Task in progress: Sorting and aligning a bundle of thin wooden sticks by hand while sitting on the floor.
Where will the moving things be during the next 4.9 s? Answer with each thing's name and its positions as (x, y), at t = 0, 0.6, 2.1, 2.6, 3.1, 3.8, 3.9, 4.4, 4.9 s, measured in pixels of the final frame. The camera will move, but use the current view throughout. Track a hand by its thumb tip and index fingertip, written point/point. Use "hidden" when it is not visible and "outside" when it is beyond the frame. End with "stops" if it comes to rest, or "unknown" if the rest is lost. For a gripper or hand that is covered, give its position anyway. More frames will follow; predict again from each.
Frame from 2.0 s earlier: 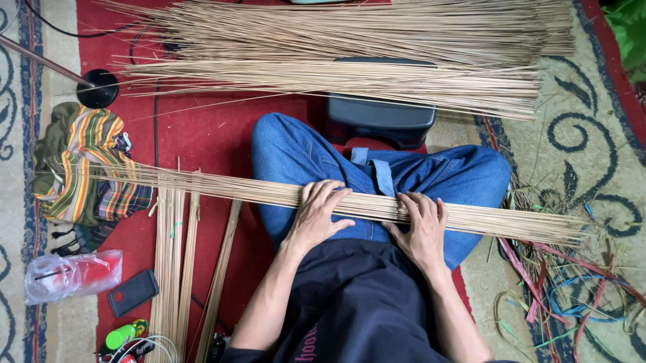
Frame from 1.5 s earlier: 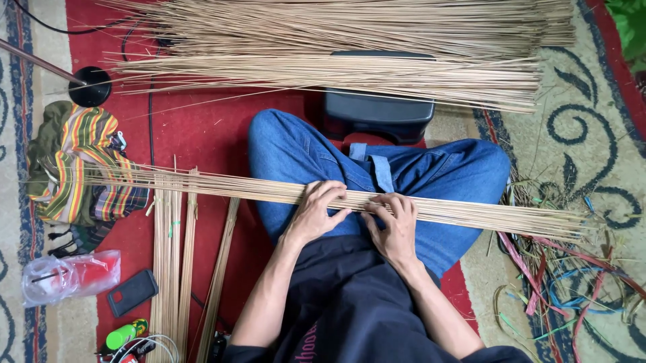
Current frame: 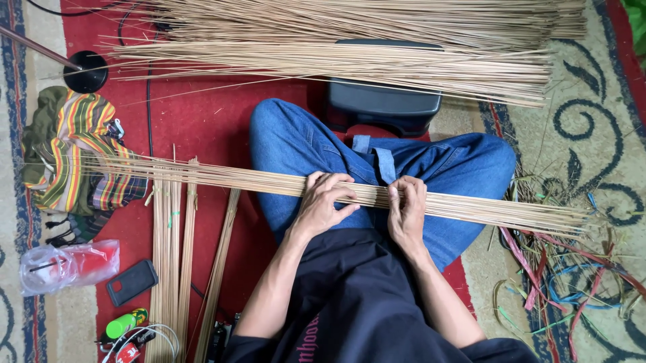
bundle of thin wooden sticks: (338, 191) (345, 192) (344, 204) stops
single thin wooden stick: hidden hidden hidden hidden hidden (356, 163) (353, 174) (349, 192) (324, 194)
left hand: (358, 205)/(354, 200) (369, 204)/(366, 203) (335, 108)/(336, 96) (310, 95)/(314, 79) (310, 96)/(314, 92) (348, 164)/(338, 163) (347, 172)/(337, 175) (339, 184)/(327, 185) (292, 186)/(277, 194)
right hand: (390, 187)/(390, 191) (404, 176)/(405, 180) (433, 111)/(439, 130) (390, 82)/(387, 70) (387, 93)/(392, 91) (405, 166)/(421, 171) (403, 173)/(421, 183) (410, 190)/(425, 197) (436, 191)/(448, 199)

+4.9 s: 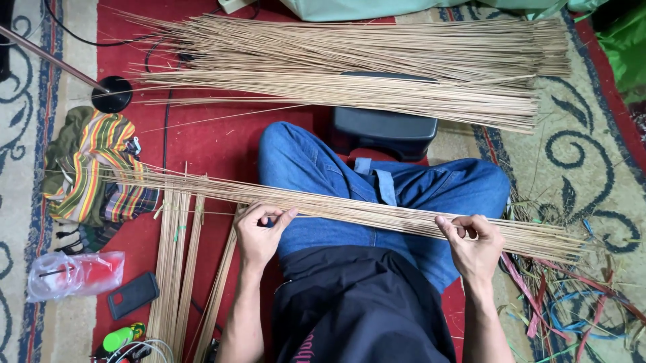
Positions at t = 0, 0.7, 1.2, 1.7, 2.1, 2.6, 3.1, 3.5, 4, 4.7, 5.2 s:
single thin wooden stick: (328, 219) (249, 219) (254, 215) (251, 212) (243, 206) (244, 211) (244, 211) (241, 221) (241, 228) (242, 235) (246, 232)
left hand: (297, 210)/(283, 217) (355, 224)/(337, 223) (347, 221)/(331, 224) (292, 208)/(278, 213) (309, 211)/(295, 210) (388, 233)/(378, 225) (380, 233)/(376, 229) (379, 239)/(379, 237) (384, 246)/(378, 242) (383, 250)/(377, 247) (375, 249)/(377, 247)
right hand: (438, 220)/(450, 228) (400, 228)/(413, 233) (405, 225)/(416, 230) (422, 224)/(430, 223) (416, 226)/(417, 224) (391, 234)/(392, 229) (388, 238)/(390, 234) (388, 240)/(385, 239) (395, 243)/(387, 245) (394, 247)/(385, 249) (393, 253)/(384, 245)

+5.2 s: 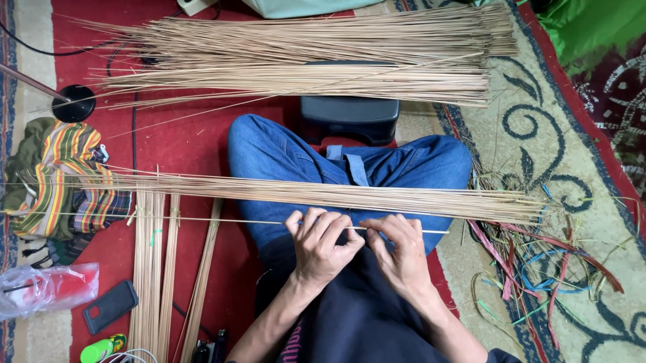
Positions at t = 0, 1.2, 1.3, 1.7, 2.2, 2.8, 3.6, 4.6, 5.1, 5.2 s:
left hand: (350, 225)/(351, 223) (357, 234)/(350, 225) (357, 233)/(347, 222) (357, 235)/(345, 232) (346, 235)/(345, 232) (341, 234)/(340, 235) stops
right hand: (367, 229)/(358, 222) (368, 239)/(363, 229) (368, 237)/(364, 228) (361, 240)/(357, 230) stops

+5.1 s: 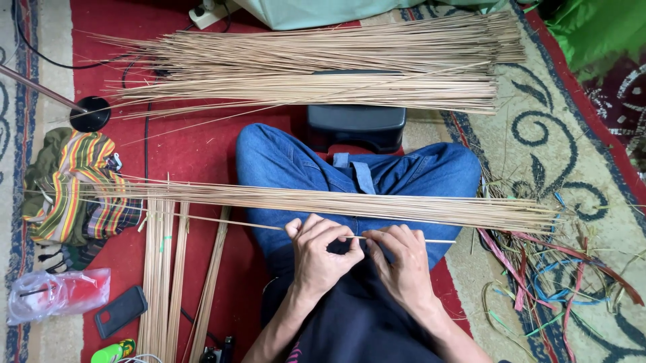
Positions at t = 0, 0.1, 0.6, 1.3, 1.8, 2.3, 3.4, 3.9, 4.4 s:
single thin wooden stick: (235, 223) (236, 222) (238, 220) (245, 213) (243, 212) (240, 220) (265, 214) (307, 215) (345, 232)
left hand: (354, 239)/(349, 243) (351, 240)/(348, 242) (347, 238)/(348, 239) (351, 231)/(349, 231) (356, 226)/(353, 225) (356, 229)/(354, 229) (312, 214)/(317, 213) (361, 228)/(363, 227) (344, 231)/(345, 229)
right hand: (367, 245)/(364, 235) (367, 244)/(364, 234) (365, 244)/(362, 234) (362, 233)/(359, 230) (362, 236)/(363, 228) (366, 236)/(365, 233) (408, 223)/(407, 219) (376, 236)/(378, 237) (363, 242)/(363, 240)

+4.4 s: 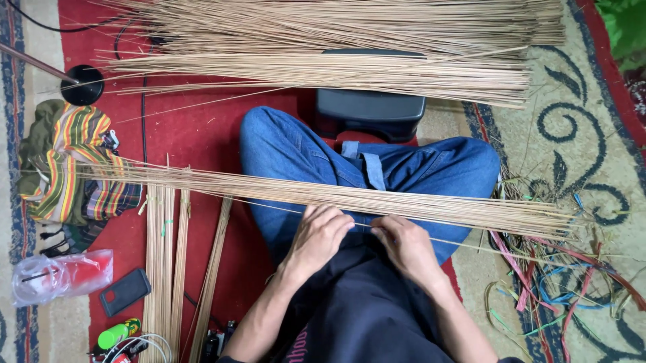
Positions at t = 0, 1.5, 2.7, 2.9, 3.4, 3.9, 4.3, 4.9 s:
left hand: (354, 223)/(354, 221) (355, 239)/(346, 220) (347, 204)/(341, 202) (313, 205)/(314, 208) (384, 243)/(357, 214) (369, 235)/(332, 203) (390, 247)/(370, 202) (382, 245)/(366, 208)
right hand: (372, 233)/(372, 231) (373, 242)/(381, 225) (395, 209)/(397, 192) stops

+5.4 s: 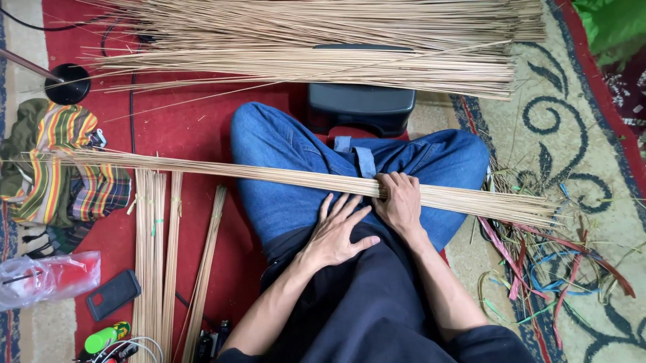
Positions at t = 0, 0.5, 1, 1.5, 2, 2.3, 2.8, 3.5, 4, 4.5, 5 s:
bundle of thin wooden sticks: (315, 180) (314, 183) (314, 183) (314, 183) (314, 183) (320, 187) (318, 192) (314, 186) (313, 210) stops
left hand: (378, 240)/(369, 210) (360, 227)/(351, 230) (356, 236)/(351, 228) (343, 230)/(337, 231) (347, 243)/(344, 231) (308, 209)/(302, 198) (326, 189)/(315, 187) (325, 180)/(317, 162) (291, 103)/(287, 96) (276, 111)/(281, 102) (298, 111)/(289, 106)
right hand: (376, 199)/(376, 180) (386, 240)/(395, 237) (381, 276)/(376, 244) (424, 258)/(435, 228) (384, 281)/(381, 256) (407, 218)/(427, 190) (394, 200)/(396, 197) (365, 184)/(376, 160) (395, 88)/(391, 72) (393, 98)/(393, 98) (403, 123)/(407, 123)

